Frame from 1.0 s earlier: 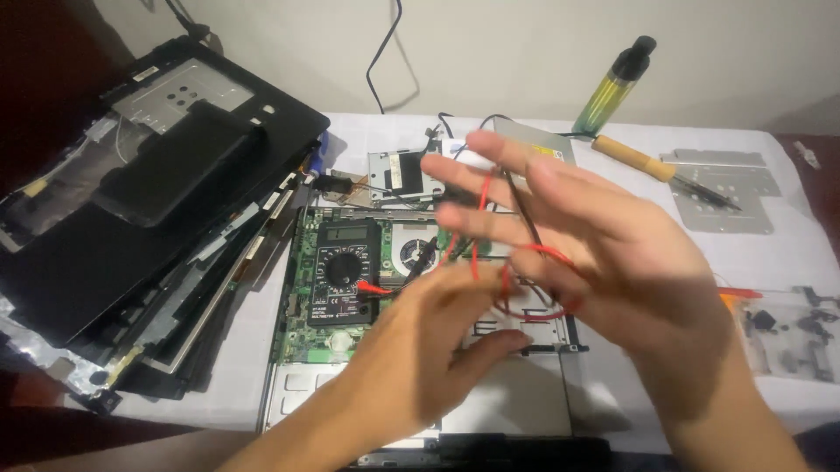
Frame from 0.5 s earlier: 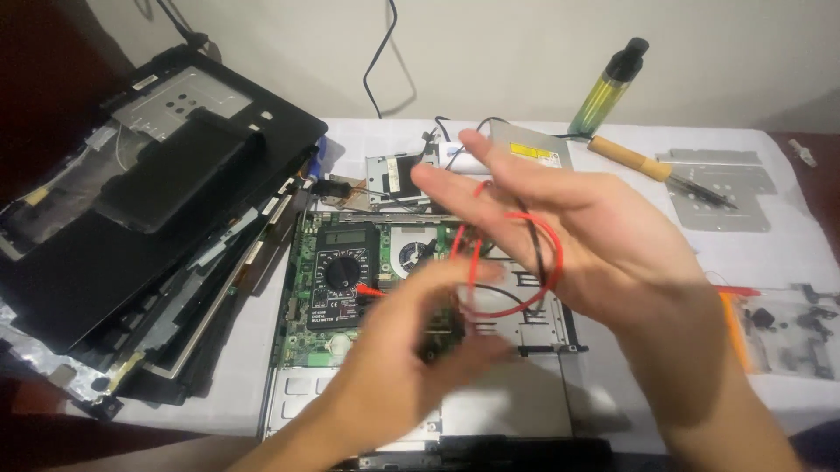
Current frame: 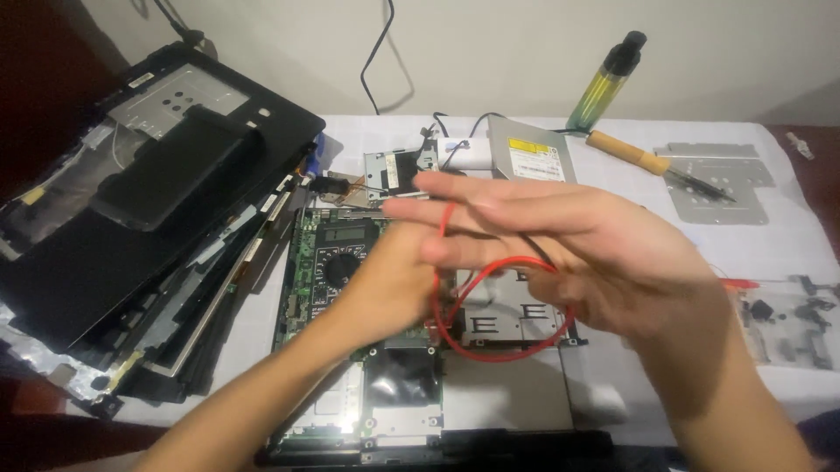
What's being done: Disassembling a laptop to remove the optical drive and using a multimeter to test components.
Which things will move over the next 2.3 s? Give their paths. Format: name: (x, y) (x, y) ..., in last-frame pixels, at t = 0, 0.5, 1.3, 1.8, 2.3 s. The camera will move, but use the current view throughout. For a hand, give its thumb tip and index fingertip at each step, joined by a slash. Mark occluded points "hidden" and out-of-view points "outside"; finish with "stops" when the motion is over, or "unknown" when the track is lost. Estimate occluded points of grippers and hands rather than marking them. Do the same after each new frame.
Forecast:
red and black multimeter test leads: (492, 291) (487, 244) (581, 265) (467, 239) (421, 257)
left hand: (458, 252)/(499, 224) (375, 191)/(400, 203) (384, 216)/(343, 138) (453, 242)/(474, 260) (355, 180)/(399, 180)
right hand: (476, 210)/(417, 196) (635, 266)/(583, 227) (736, 98)/(627, 85) (459, 176)/(357, 157) (444, 356)/(423, 196)

